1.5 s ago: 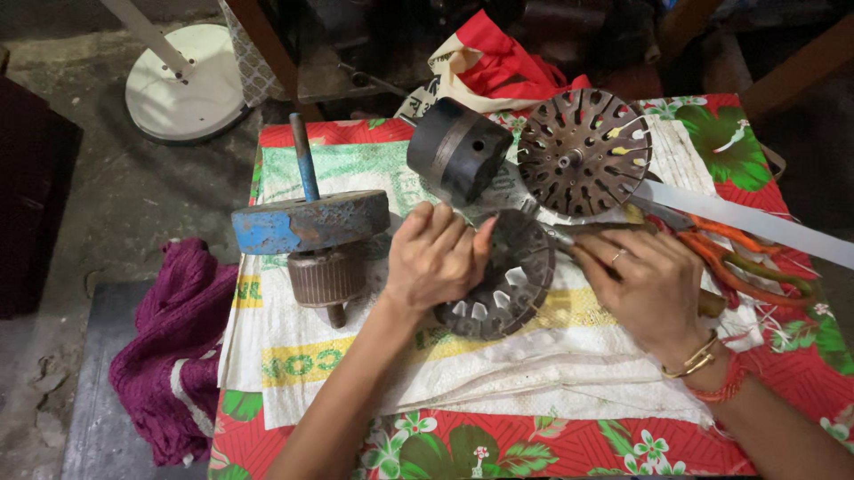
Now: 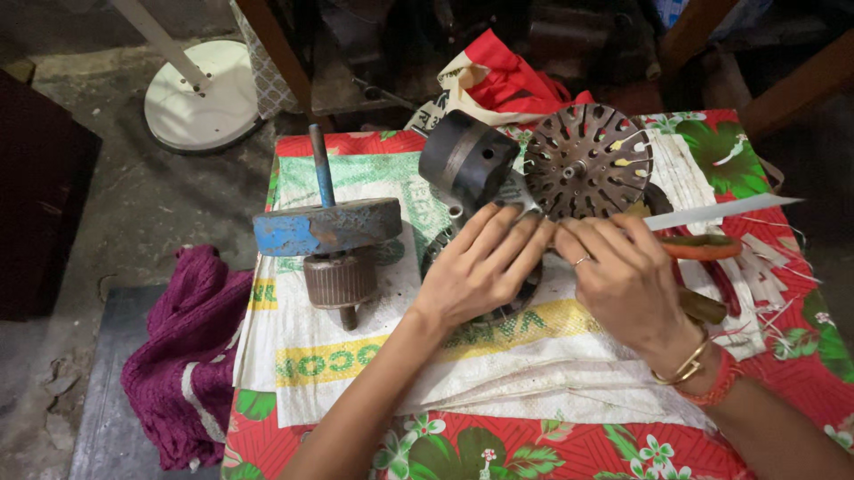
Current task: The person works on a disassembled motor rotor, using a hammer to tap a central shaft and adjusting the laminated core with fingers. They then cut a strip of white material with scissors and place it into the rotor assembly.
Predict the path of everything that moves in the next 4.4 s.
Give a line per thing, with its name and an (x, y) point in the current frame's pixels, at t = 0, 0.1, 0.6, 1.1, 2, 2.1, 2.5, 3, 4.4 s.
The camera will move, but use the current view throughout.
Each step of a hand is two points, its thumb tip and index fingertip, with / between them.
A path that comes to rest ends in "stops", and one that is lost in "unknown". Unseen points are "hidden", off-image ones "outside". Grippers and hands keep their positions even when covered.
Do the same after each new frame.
long white strip: (674, 219) (668, 225) (652, 224) (640, 180) (728, 185) (699, 117) (684, 119) (617, 148) (628, 209)
orange-handled scissors: (660, 245) (660, 245) (660, 245) (612, 221) (640, 210) (641, 197) (745, 177) (836, 187) (630, 364)
left hand: (524, 257)/(545, 222) (519, 253)/(536, 221) (508, 247)/(519, 221) (506, 244)/(517, 217) (489, 212)/(505, 189) (491, 215)/(508, 189) (503, 233)/(532, 190) (514, 240)/(536, 194) (516, 223)/(523, 197)
right hand: (582, 255)/(561, 227) (581, 252)/(557, 226) (641, 222)/(642, 209) (622, 240)/(620, 213) (642, 215)/(639, 196) (642, 203)/(655, 189) (713, 184)/(765, 155) outside (678, 418)/(616, 375)

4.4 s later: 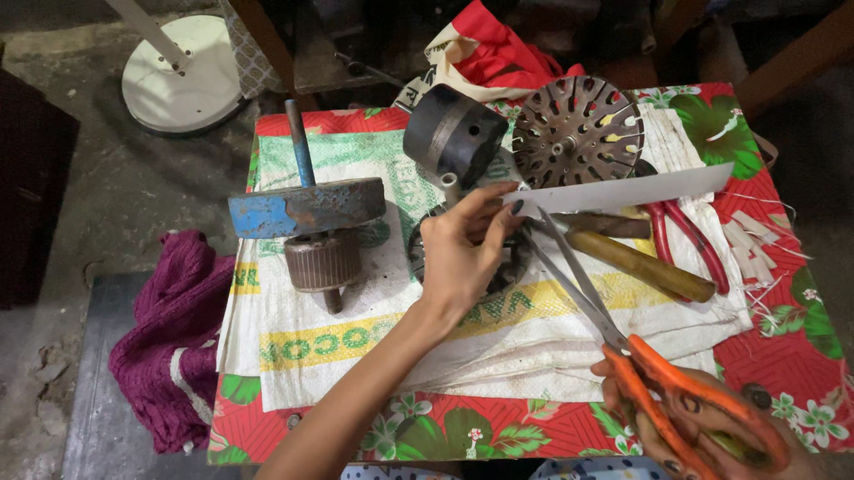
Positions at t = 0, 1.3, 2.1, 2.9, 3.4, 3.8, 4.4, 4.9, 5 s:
long white strip: (621, 192) (621, 195) (624, 196) (630, 189) (630, 188) (636, 186) (644, 199) stops
orange-handled scissors: (622, 349) (567, 296) (562, 296) (560, 296) (561, 296) (561, 295) (560, 294) (632, 253) (641, 237)
left hand: (508, 209)/(514, 181) (518, 222)/(527, 212) (513, 221)/(525, 213) (513, 221)/(522, 212) (512, 221)/(520, 212) (511, 221)/(521, 210) (511, 222)/(520, 213) (512, 215)/(521, 201) (510, 214)/(520, 200)
right hand: (670, 401)/(609, 360) (599, 337)/(546, 305) (576, 343)/(545, 309) (574, 344)/(545, 313) (569, 357)/(546, 315) (568, 352)/(544, 317) (569, 346)/(545, 321) (669, 313)/(658, 250) (687, 294)/(672, 227)

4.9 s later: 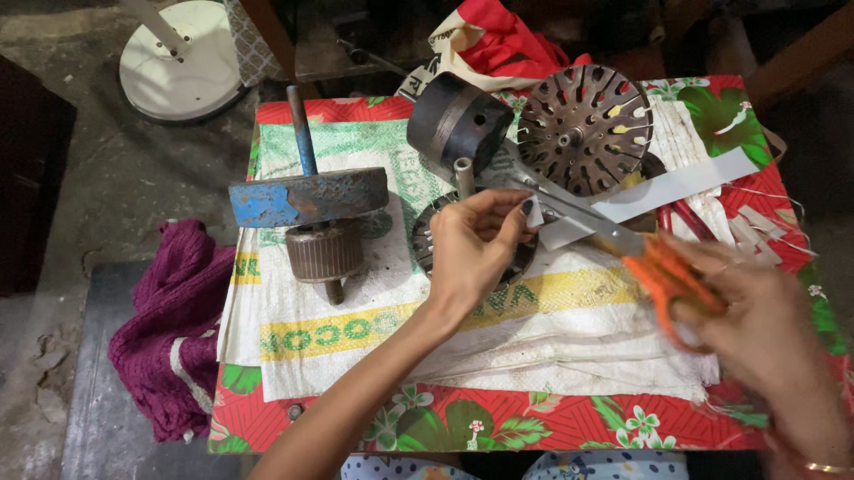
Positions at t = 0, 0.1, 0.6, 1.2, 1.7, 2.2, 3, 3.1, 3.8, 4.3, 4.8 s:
orange-handled scissors: (638, 249) (647, 233) (643, 225) (653, 233) stops
small white piece of strip: (532, 213) (531, 211) (531, 210) (574, 190) (556, 198) (548, 205) (537, 217) (530, 220) (538, 210) stops
left hand: (517, 210)/(527, 196) (516, 209)/(526, 195) (516, 209)/(529, 192) (546, 222)/(519, 213) (504, 271)/(494, 248) (543, 231)/(517, 194) (487, 211)/(508, 157) (482, 201)/(500, 147) (522, 245)/(528, 208) (505, 234)/(523, 201) (521, 228)/(528, 210)
right hand: (674, 310)/(664, 247) (692, 291)/(679, 224) (679, 244)/(653, 214) (573, 201)/(568, 181) (561, 206)/(554, 182) (551, 214)/(548, 188) (545, 225)/(533, 213) (539, 229)/(526, 219) (547, 222)/(541, 207) (543, 227)/(538, 199) (551, 221)/(545, 206)

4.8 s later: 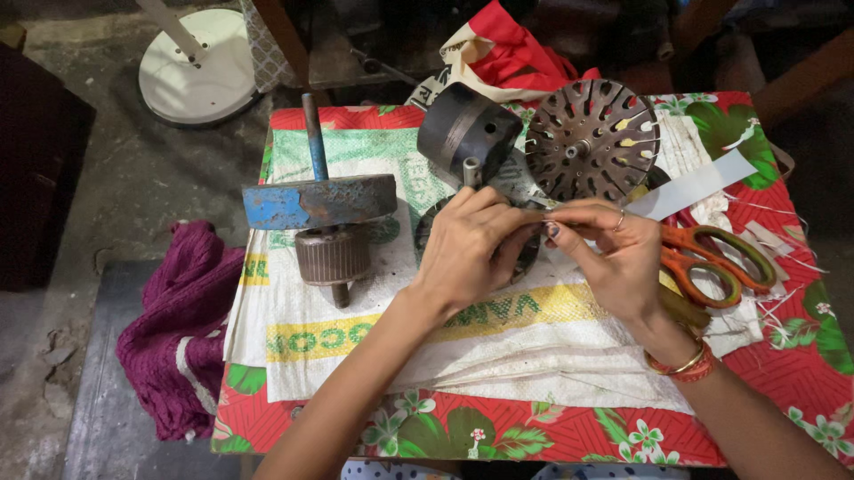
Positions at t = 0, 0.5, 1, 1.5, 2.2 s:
left hand: (529, 235)/(536, 216) (535, 250)/(544, 214) (523, 245)/(544, 214) (511, 228)/(534, 208) (524, 233)/(529, 209)

